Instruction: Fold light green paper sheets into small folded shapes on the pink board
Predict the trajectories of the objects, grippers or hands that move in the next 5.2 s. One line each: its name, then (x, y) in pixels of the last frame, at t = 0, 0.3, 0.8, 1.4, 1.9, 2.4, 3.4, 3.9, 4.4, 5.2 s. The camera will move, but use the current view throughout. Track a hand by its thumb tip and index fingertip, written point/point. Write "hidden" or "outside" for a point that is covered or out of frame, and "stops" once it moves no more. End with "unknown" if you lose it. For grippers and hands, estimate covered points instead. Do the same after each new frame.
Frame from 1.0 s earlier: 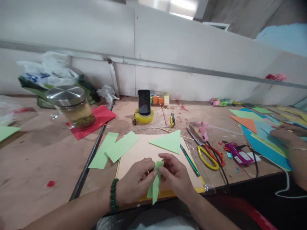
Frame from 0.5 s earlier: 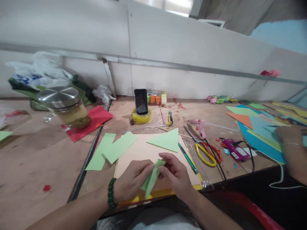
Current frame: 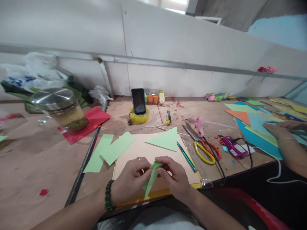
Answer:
light green folded paper: (152, 178) (151, 181) (155, 183) (157, 191) (157, 186) (157, 187) (155, 185) (160, 174) (157, 170) (154, 165)
left hand: (156, 168)/(151, 180) (154, 169)/(152, 178) (154, 170)/(147, 187) (158, 174)/(149, 187) (160, 176)/(151, 185) (154, 174)/(146, 185) (160, 185)/(151, 190) (158, 189)/(150, 193) (156, 171)/(153, 176) (151, 160)/(148, 166)
right hand: (158, 169)/(154, 162) (156, 170)/(153, 164) (156, 169)/(154, 161) (154, 173)/(153, 160) (154, 171)/(153, 157) (153, 172)/(155, 168) (158, 165)/(160, 169) (167, 155)/(168, 159) (165, 158)/(168, 161) (166, 165)/(164, 160)

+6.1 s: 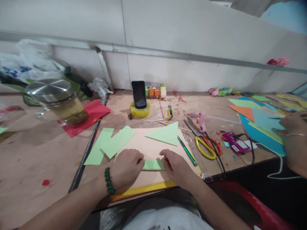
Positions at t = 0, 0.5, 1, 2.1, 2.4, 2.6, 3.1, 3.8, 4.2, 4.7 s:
left hand: (141, 159)/(138, 169) (144, 162)/(152, 158) (145, 163)/(151, 163) (145, 182)/(150, 167) (141, 184)/(149, 171) (140, 183)/(148, 173) (141, 184)/(148, 174) (142, 190)/(151, 173) (138, 190)/(144, 173) (136, 189)/(142, 175)
right hand: (166, 159)/(159, 157) (165, 159)/(160, 161) (166, 159)/(159, 160) (158, 166)/(160, 167) (160, 161)/(160, 166) (159, 162)/(156, 166) (155, 172)/(150, 177) (172, 173)/(164, 179) (174, 173)/(165, 179) (165, 173)/(158, 176)

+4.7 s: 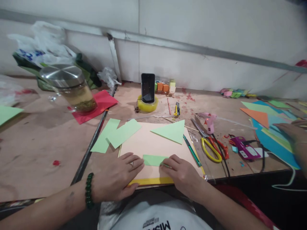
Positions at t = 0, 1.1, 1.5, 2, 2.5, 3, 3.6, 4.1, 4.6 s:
light green folded paper: (155, 160) (157, 160) (153, 159) (158, 160) (167, 171) (167, 178) (163, 157) (162, 156) (164, 159)
left hand: (138, 181)/(144, 168) (150, 175)/(152, 165) (145, 170)/(146, 170) (149, 162)/(151, 155) (155, 164)/(163, 169) (164, 169)/(166, 172) (161, 180)/(167, 171) (161, 183)/(166, 169) (158, 181)/(164, 170)
right hand: (168, 169)/(160, 170) (169, 165)/(167, 172) (164, 163)/(160, 166) (176, 167)/(170, 172) (176, 166)/(169, 156) (172, 168)/(164, 152) (169, 154)/(170, 142) (167, 164)/(168, 144) (175, 159)/(172, 143)

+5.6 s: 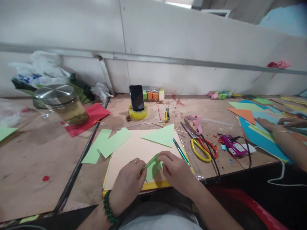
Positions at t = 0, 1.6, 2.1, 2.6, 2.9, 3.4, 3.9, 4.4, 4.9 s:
light green folded paper: (153, 167) (148, 170) (146, 176) (143, 176) (145, 178) (151, 170) (150, 163) stops
left hand: (142, 166)/(144, 175) (148, 182)/(137, 152) (139, 170)/(140, 161) (134, 168)/(130, 168) (136, 166)/(131, 175) (137, 178)/(143, 176) (137, 169)/(146, 164) (137, 169)/(143, 164) (135, 180)/(146, 172)
right hand: (167, 165)/(156, 162) (152, 172)/(149, 151) (158, 161)/(152, 148) (145, 189)/(145, 167) (155, 173)/(150, 162) (155, 161)/(152, 161) (158, 167)/(157, 158) (157, 161)/(156, 157) (159, 168)/(154, 172)

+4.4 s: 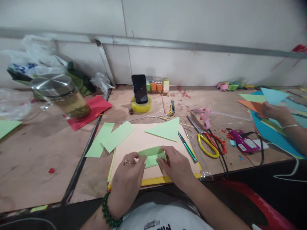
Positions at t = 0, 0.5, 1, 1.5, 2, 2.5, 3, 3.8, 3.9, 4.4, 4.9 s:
light green folded paper: (152, 157) (152, 157) (153, 160) (146, 128) (144, 133) (145, 137) (149, 141) (150, 142) (150, 143) (152, 145) (149, 140)
left hand: (141, 164)/(148, 159) (139, 175)/(150, 167) (134, 177)/(144, 175) (152, 131)/(152, 130) (145, 137)/(144, 129) (143, 139)/(146, 132) (148, 137)/(149, 134) (150, 136)/(151, 140) (152, 139)/(152, 143) (151, 141)/(145, 150) (146, 129)/(142, 143)
right hand: (162, 156)/(160, 152) (164, 164)/(159, 167) (162, 154)/(160, 152) (160, 134)/(157, 138) (152, 137)/(147, 132) (151, 136)/(153, 135) (152, 134)/(155, 133) (155, 136)/(152, 131) (154, 137)/(151, 136) (155, 137)/(157, 142) (155, 141)/(153, 126)

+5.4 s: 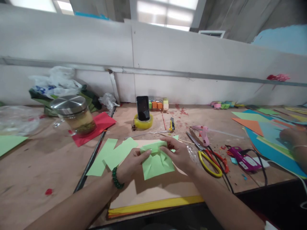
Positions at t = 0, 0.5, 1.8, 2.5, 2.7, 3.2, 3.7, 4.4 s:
light green folded paper: (157, 160) (151, 153) (157, 168) (158, 162) (157, 161) (158, 161) (157, 161) (152, 160)
left hand: (155, 152)/(156, 158) (149, 145)/(152, 149) (152, 152)/(148, 155) (150, 156)/(152, 154) (150, 156)/(153, 152) (152, 158)/(152, 146) (152, 156)/(151, 156) (140, 138)/(138, 143)
right hand: (162, 146)/(161, 143) (160, 148)/(164, 152) (158, 164)/(154, 158) (157, 158)/(156, 157) (158, 159)/(156, 155) (159, 160)/(154, 152) (158, 159)/(153, 152) (157, 161)/(154, 156)

